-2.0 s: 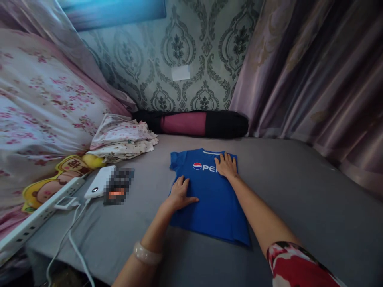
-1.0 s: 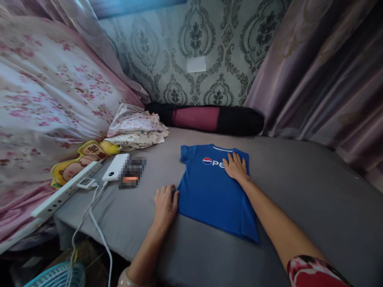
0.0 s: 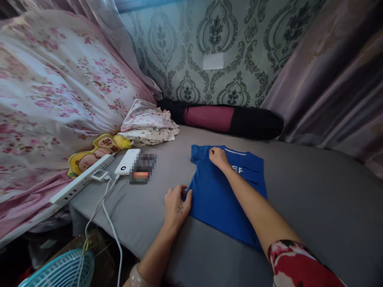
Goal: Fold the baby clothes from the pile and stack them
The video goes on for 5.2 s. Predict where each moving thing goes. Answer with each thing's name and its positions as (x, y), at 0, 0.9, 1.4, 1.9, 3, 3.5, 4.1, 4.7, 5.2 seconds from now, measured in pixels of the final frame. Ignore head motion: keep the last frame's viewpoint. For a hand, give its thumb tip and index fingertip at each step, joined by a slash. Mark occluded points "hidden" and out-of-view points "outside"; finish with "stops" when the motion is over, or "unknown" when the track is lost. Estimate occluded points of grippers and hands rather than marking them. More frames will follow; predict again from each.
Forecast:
blue Pepsi baby T-shirt: (226, 191) (229, 185) (228, 190) (232, 192) stops
left hand: (189, 191)/(187, 190) (190, 190)/(188, 192) (191, 194)/(191, 194) (200, 205)/(203, 202) (203, 208)/(208, 205) (198, 214)/(204, 211) (197, 213)/(205, 208) (196, 213)/(207, 209) (209, 208)/(208, 208)
right hand: (211, 152)/(208, 153) (192, 150)/(192, 148) (210, 145)/(209, 145) unknown

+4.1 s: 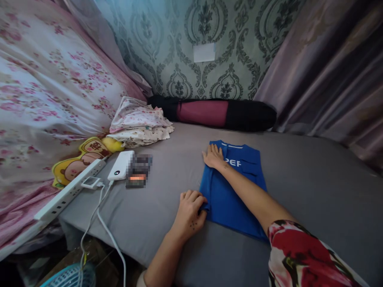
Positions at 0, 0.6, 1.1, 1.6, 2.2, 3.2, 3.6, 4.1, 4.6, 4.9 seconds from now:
left hand: (200, 212)/(208, 205) (200, 212)/(210, 207) (212, 206)/(211, 205) (211, 205)/(210, 206) (209, 204)/(209, 205) (208, 203)/(209, 206) (208, 205)/(211, 208) (208, 205)/(211, 208) (197, 194)/(199, 196) (192, 193)/(194, 194)
right hand: (203, 153)/(210, 146) (222, 141)/(222, 141) (225, 147)/(230, 150) (220, 150)/(220, 152) (222, 152)/(220, 147) (212, 150)/(214, 144) (207, 152)/(213, 146) (204, 150)/(209, 144) (209, 151)/(209, 145) (198, 168)/(204, 159)

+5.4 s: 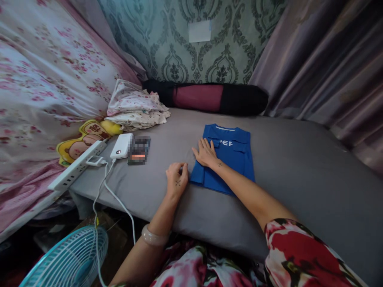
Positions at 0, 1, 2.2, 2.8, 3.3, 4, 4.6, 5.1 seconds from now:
left hand: (186, 165)/(188, 166) (187, 167)/(188, 164) (202, 189)/(202, 179) (196, 183)/(202, 184) (195, 178)/(203, 176) (201, 162)/(201, 161) (197, 162)/(197, 156) (219, 180)/(220, 166)
right hand: (193, 148)/(199, 141) (198, 163)/(201, 153) (247, 196)/(244, 186) (253, 199)/(242, 192) (258, 196)/(243, 185) (252, 174)/(253, 182) (254, 176)/(253, 169) (222, 183)/(221, 168)

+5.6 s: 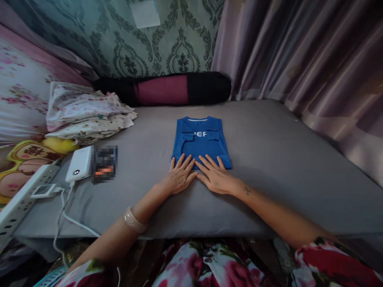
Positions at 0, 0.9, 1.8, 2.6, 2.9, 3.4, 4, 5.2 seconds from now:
blue Pepsi baby T-shirt: (200, 144) (200, 144) (200, 144) (201, 144) (202, 142) (201, 142) (201, 136) (201, 127)

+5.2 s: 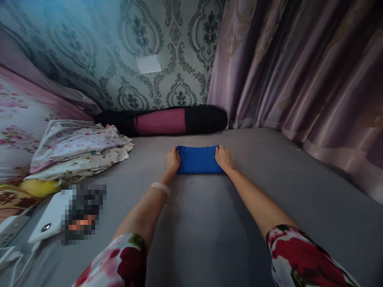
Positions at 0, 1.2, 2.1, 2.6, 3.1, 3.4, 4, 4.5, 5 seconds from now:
left hand: (177, 151)/(178, 149) (182, 151)/(178, 150) (193, 155)/(184, 149) (187, 156)/(181, 150) (195, 161)/(190, 154) (194, 161)/(190, 155) (185, 163)/(181, 158) (186, 163)/(185, 160) (184, 163)/(184, 162)
right hand: (217, 148)/(218, 150) (215, 148)/(217, 149) (200, 154)/(203, 148) (210, 153)/(213, 148) (197, 161)/(198, 154) (197, 162)/(198, 155) (206, 154)/(210, 148) (199, 155)/(203, 148) (196, 155)/(200, 149)

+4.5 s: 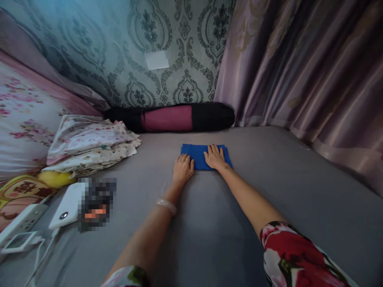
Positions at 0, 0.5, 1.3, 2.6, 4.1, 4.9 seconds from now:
left hand: (193, 160)/(192, 157) (192, 160)/(191, 159) (184, 162)/(185, 160) (173, 162)/(174, 156) (185, 161)/(188, 151) (193, 162)/(193, 156)
right hand: (206, 152)/(209, 146) (203, 152)/(207, 146) (194, 152)/(197, 146) (180, 153)/(183, 146) (188, 152)/(189, 146) (197, 152)/(197, 146)

